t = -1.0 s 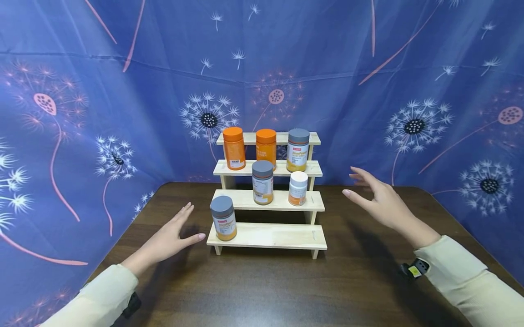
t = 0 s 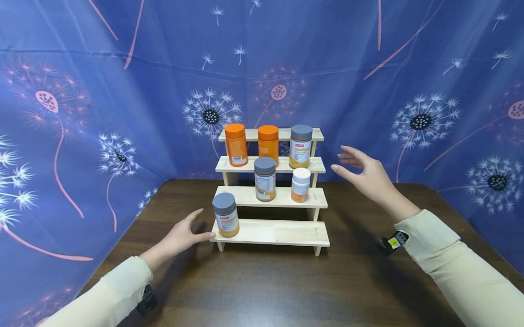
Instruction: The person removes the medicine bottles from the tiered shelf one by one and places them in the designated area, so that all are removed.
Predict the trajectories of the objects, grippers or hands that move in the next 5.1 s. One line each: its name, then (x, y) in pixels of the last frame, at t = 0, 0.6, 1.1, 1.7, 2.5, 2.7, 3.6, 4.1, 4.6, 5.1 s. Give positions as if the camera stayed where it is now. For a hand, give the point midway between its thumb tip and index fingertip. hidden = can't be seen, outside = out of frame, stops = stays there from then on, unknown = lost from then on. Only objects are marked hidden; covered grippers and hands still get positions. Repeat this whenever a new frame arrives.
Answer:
gray-capped bottle with white and yellow label: (300, 147) (300, 147) (300, 147) (300, 147) (309, 148) (314, 148) (338, 148) (348, 155) (358, 169) (369, 177)
left hand: (212, 223) (216, 227) (219, 231) (222, 234) stops
right hand: (342, 156) (323, 145) (307, 146) (303, 148) (314, 148) (319, 148) (344, 148) (355, 156) (366, 171) (375, 179)

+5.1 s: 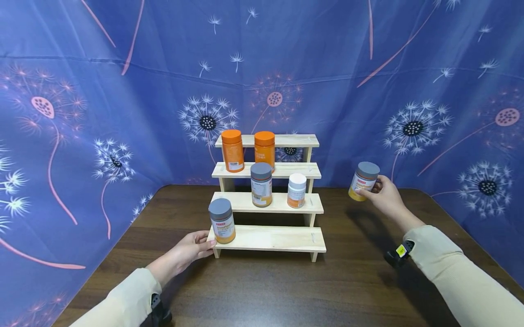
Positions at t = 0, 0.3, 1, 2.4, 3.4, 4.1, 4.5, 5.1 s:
gray-capped bottle with white and yellow label: (363, 182) (370, 185) (384, 192) (385, 201) stops
right hand: (370, 184) (377, 188) (393, 192) (396, 202) (402, 187) (399, 175) (394, 168) (372, 157)

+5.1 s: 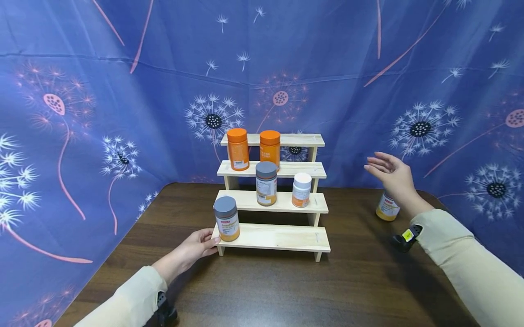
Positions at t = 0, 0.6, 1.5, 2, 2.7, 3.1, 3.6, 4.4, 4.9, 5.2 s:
orange bottle with orange cap: (270, 150) (270, 150) (270, 150) (270, 150) (270, 150) (270, 150) (270, 150) (275, 150) (285, 148) (293, 149)
right hand: (378, 157) (353, 150) (323, 145) (305, 144) (286, 139) (277, 141) (274, 145) (279, 143) (292, 139) (300, 140)

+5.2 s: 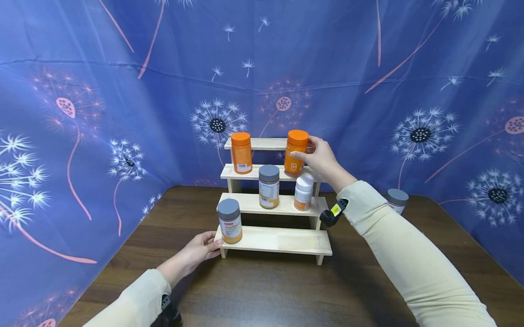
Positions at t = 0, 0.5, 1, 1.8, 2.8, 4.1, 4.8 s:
orange bottle with orange cap: (296, 153) (311, 154) (322, 155) (337, 157) (359, 181) (366, 200) (366, 204)
right hand: (302, 143) (318, 146) (329, 147) (344, 149) (370, 175) (379, 195) (378, 201)

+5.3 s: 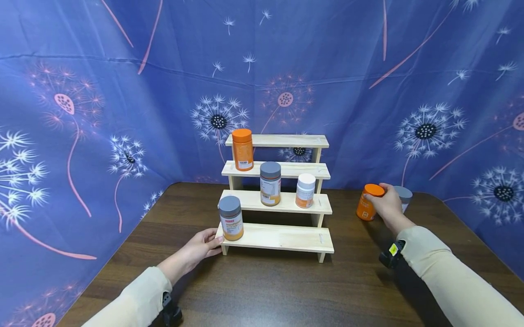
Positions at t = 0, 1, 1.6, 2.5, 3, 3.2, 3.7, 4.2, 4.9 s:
right hand: (383, 190) (384, 168) (368, 157) (340, 145) (326, 139) (325, 137) (309, 135) (292, 130) (267, 127)

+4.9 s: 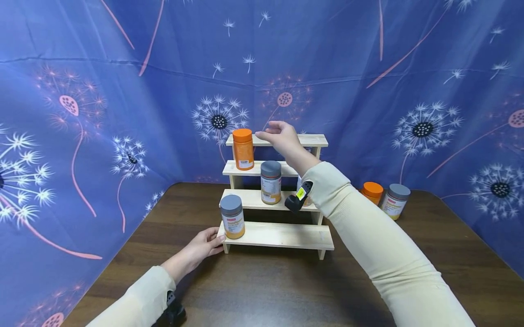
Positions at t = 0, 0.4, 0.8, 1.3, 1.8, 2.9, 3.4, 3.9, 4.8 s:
orange bottle with white barcode label: (243, 149) (243, 149) (243, 149) (243, 149) (244, 149) (269, 146) (282, 146) (296, 148) (327, 150)
right hand: (267, 126) (258, 129) (251, 132) (246, 136) (248, 134) (273, 131) (288, 131) (304, 131) (336, 137)

